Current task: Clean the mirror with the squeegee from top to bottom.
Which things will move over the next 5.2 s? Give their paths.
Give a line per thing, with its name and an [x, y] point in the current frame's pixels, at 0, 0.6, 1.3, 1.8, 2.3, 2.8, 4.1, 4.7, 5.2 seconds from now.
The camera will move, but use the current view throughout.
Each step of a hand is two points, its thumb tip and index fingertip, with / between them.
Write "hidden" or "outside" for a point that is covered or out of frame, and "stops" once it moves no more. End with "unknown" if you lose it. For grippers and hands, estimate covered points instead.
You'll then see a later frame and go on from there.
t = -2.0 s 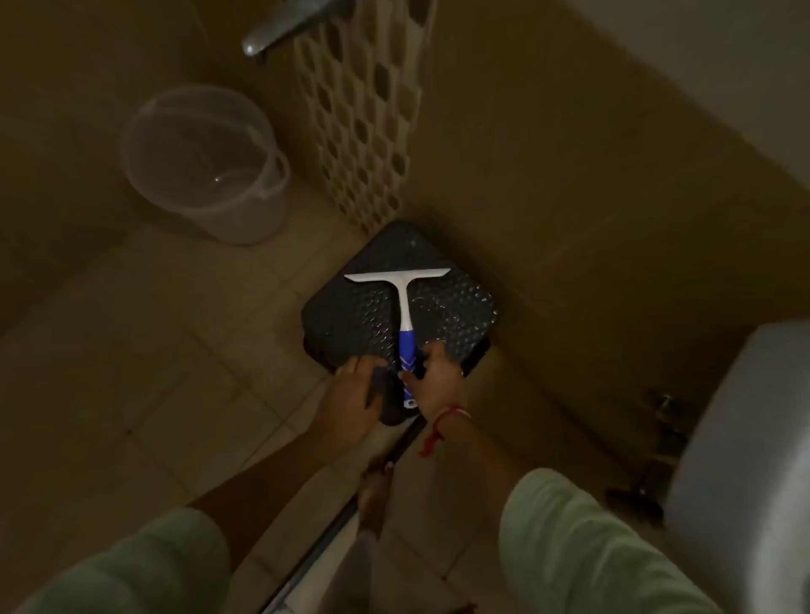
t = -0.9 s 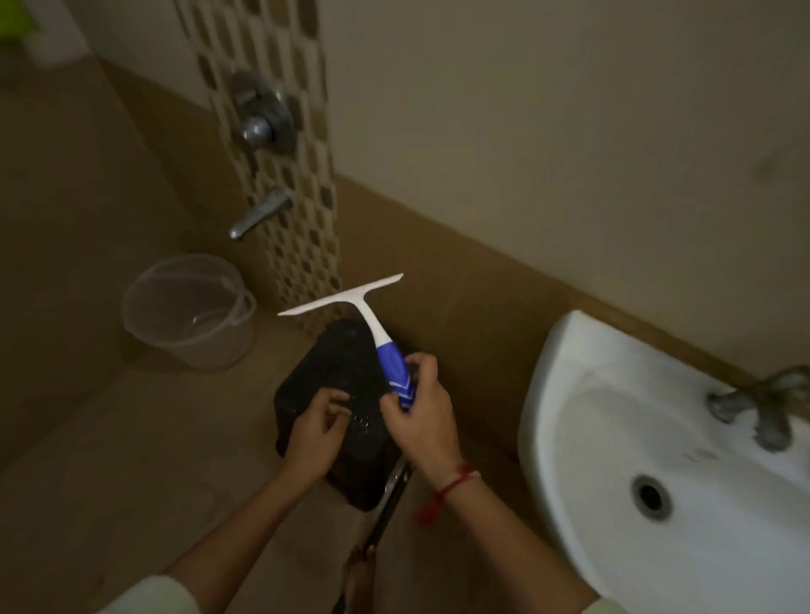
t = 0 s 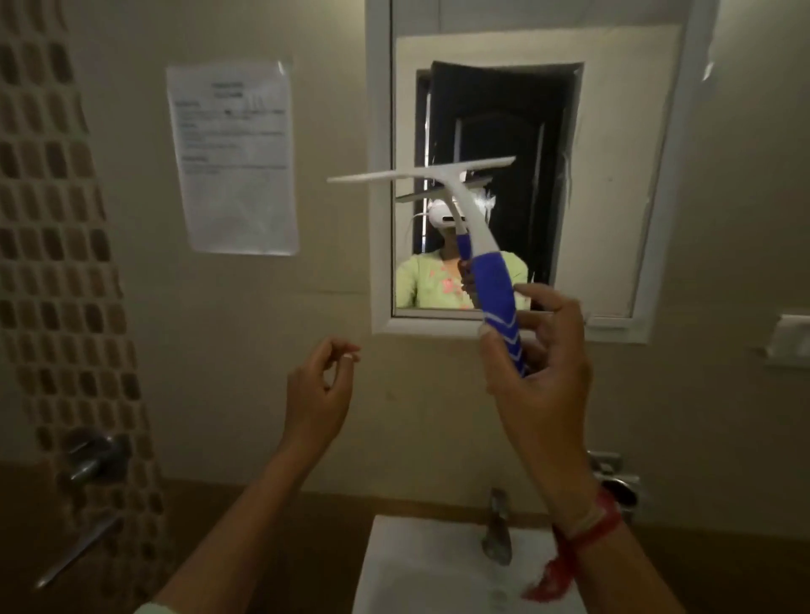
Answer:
white squeegee with blue handle: [483, 243] outside outside outside [485, 7] [482, 32] [465, 173] [474, 158] [470, 183]
left hand: [347, 351]/[360, 351] [375, 146]/[370, 106] [374, 155]/[371, 111] [374, 156]/[370, 113] [375, 158]/[368, 114] stops
right hand: [482, 326]/[520, 285] [515, 100]/[550, 40] [466, 58]/outside [461, 79]/[491, 12] [461, 94]/[491, 26] [460, 116]/[488, 53] [433, 237]/[466, 194] [448, 229]/[474, 182] [442, 251]/[473, 207]

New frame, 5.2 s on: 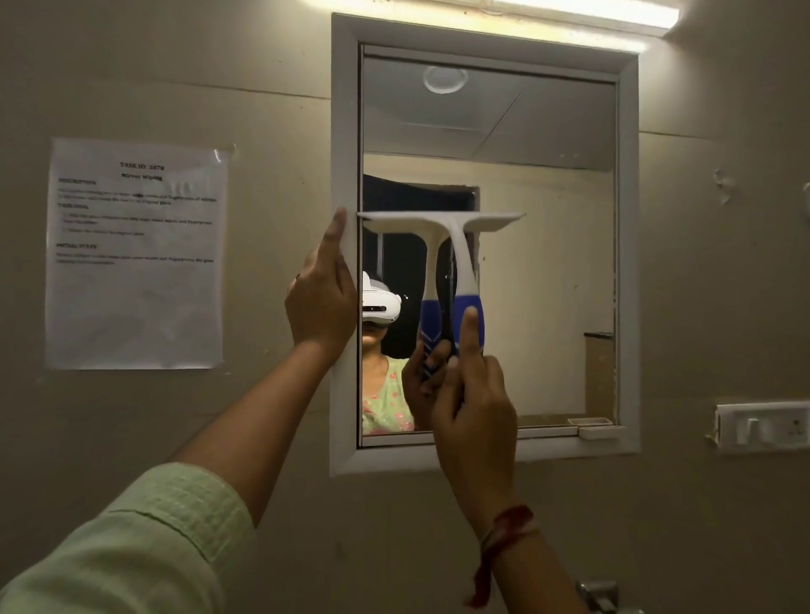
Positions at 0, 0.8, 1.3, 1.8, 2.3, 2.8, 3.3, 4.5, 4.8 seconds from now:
white squeegee with blue handle: [466, 286] [462, 367] [464, 386] [464, 399] [463, 419] [462, 421] [463, 437] [465, 481] [462, 470]
right hand: [442, 367]/[477, 314] [432, 453]/[465, 397] [436, 475]/[466, 418] [440, 484]/[471, 428] [440, 495]/[461, 445] [437, 494]/[463, 447] [436, 514]/[463, 465] [444, 559]/[467, 509] [439, 546]/[464, 497]

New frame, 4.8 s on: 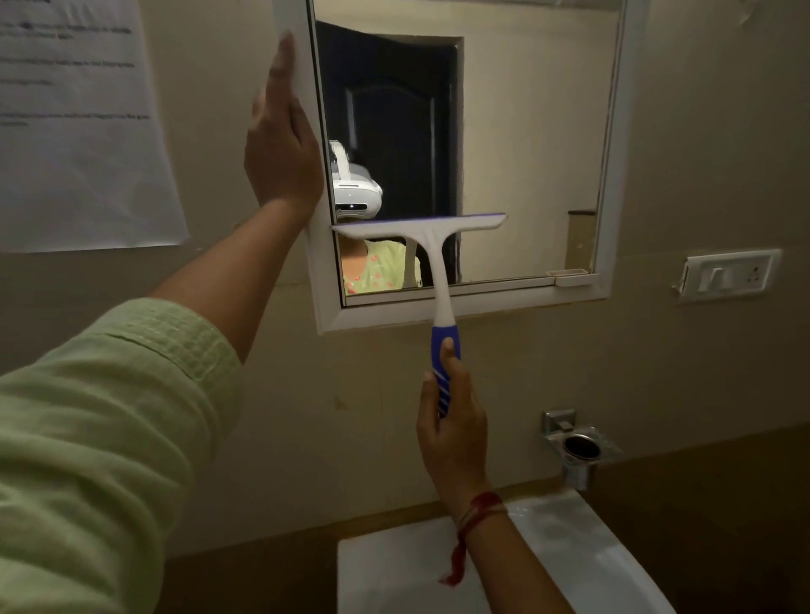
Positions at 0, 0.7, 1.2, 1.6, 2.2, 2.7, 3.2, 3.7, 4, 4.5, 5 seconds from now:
white squeegee with blue handle: [443, 315] [445, 348] [448, 366] [444, 351] [446, 344] [458, 368] [562, 103] outside outside outside outside
left hand: [284, 94]/[268, 46] [281, 98]/[268, 49] [283, 99]/[271, 55] [311, 93]/[288, 80] [301, 98]/[284, 95] [303, 91]/[275, 47] [307, 90]/[282, 37] [309, 92]/[286, 37] [308, 94]/[288, 38] [308, 96]/[286, 42] [310, 97]/[285, 44]
right hand: [423, 379]/[445, 338] [421, 406]/[447, 368] [431, 426]/[452, 385] [426, 412]/[448, 372] [425, 405]/[450, 366] [436, 434]/[462, 393] [538, 185]/[565, 139] [543, 3]/outside outside [509, 38]/outside [514, 69]/[545, 16]

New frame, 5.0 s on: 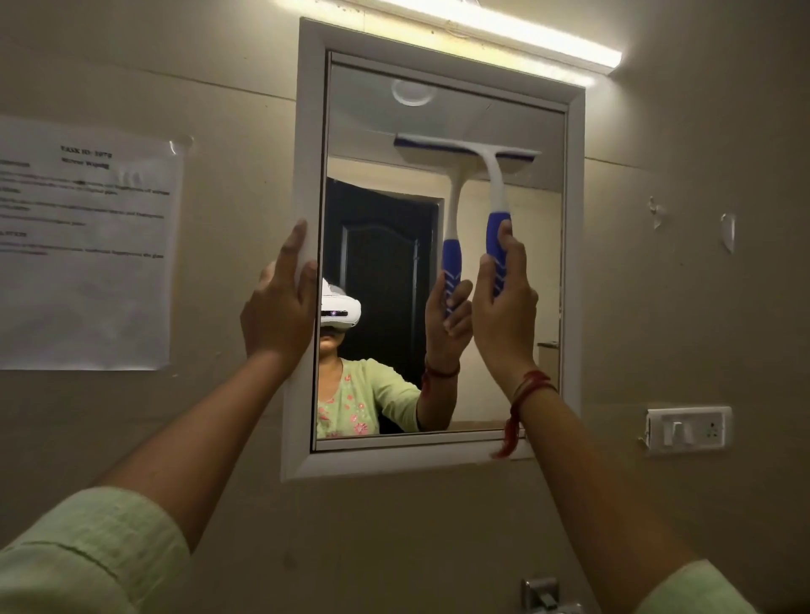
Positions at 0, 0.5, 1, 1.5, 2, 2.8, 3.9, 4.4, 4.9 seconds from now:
white squeegee with blue handle: [497, 204] [505, 233] [502, 256] [497, 292] [500, 318] [497, 392] [500, 405] [501, 443] [506, 477]
left hand: [311, 263]/[298, 224] [310, 262]/[297, 223] [309, 261]/[296, 224] [310, 262]/[297, 223] [332, 271]/[298, 224] [308, 263]/[295, 223] [307, 276]/[291, 239] stops
right hand: [482, 260]/[504, 227] [489, 287]/[513, 253] [485, 310]/[506, 278] [484, 348]/[500, 314] [483, 377]/[499, 340] [477, 456]/[498, 416] [487, 464]/[503, 427] [478, 508]/[495, 467] [488, 545]/[506, 501]

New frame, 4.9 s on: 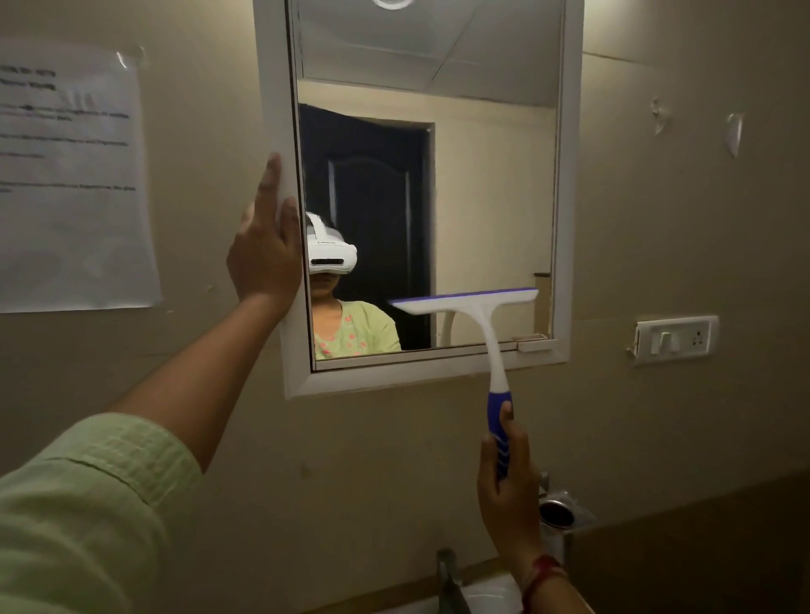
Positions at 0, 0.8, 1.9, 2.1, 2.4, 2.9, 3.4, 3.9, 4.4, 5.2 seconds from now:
white squeegee with blue handle: [497, 381] [502, 354] [510, 374] [508, 417] [514, 380] [510, 398] [509, 420] [538, 268] [551, 60] [537, 64]
right hand: [481, 439]/[498, 402] [487, 421]/[501, 381] [495, 438]/[509, 396] [492, 486]/[505, 442] [504, 451]/[518, 408] [496, 467]/[514, 420] [501, 497]/[512, 451] [536, 331]/[551, 290] [548, 124]/[569, 82] [529, 125]/[548, 89]

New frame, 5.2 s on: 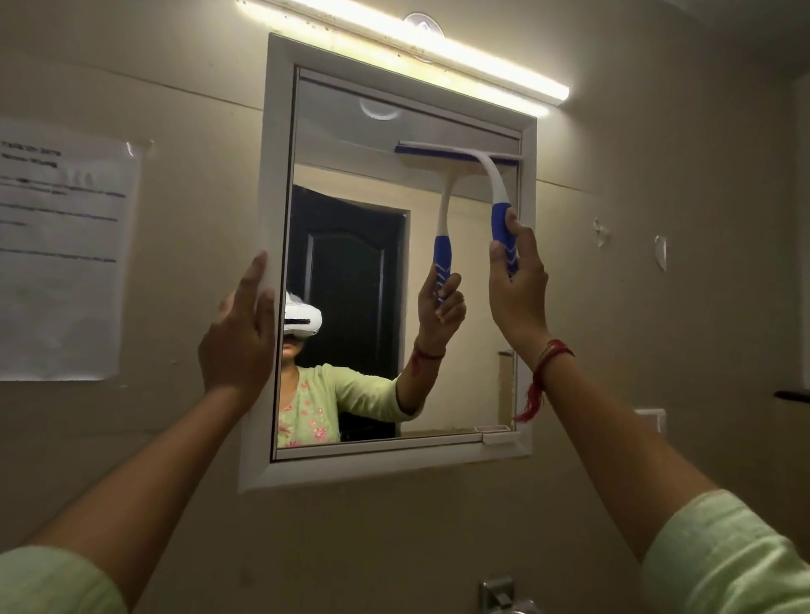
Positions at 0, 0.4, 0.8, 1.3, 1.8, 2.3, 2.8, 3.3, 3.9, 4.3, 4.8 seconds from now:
white squeegee with blue handle: [500, 196] [499, 202] [502, 213] [498, 258] [495, 302] [492, 347] [484, 354] [487, 359] [487, 382] [488, 402] [489, 437]
right hand: [493, 242]/[508, 215] [492, 248]/[506, 223] [496, 260]/[511, 234] [489, 306]/[505, 279] [485, 354]/[501, 321] [479, 402]/[495, 367] [470, 411]/[489, 375] [474, 415]/[491, 375] [474, 444]/[492, 403] [473, 465]/[491, 423] [475, 504]/[490, 461]

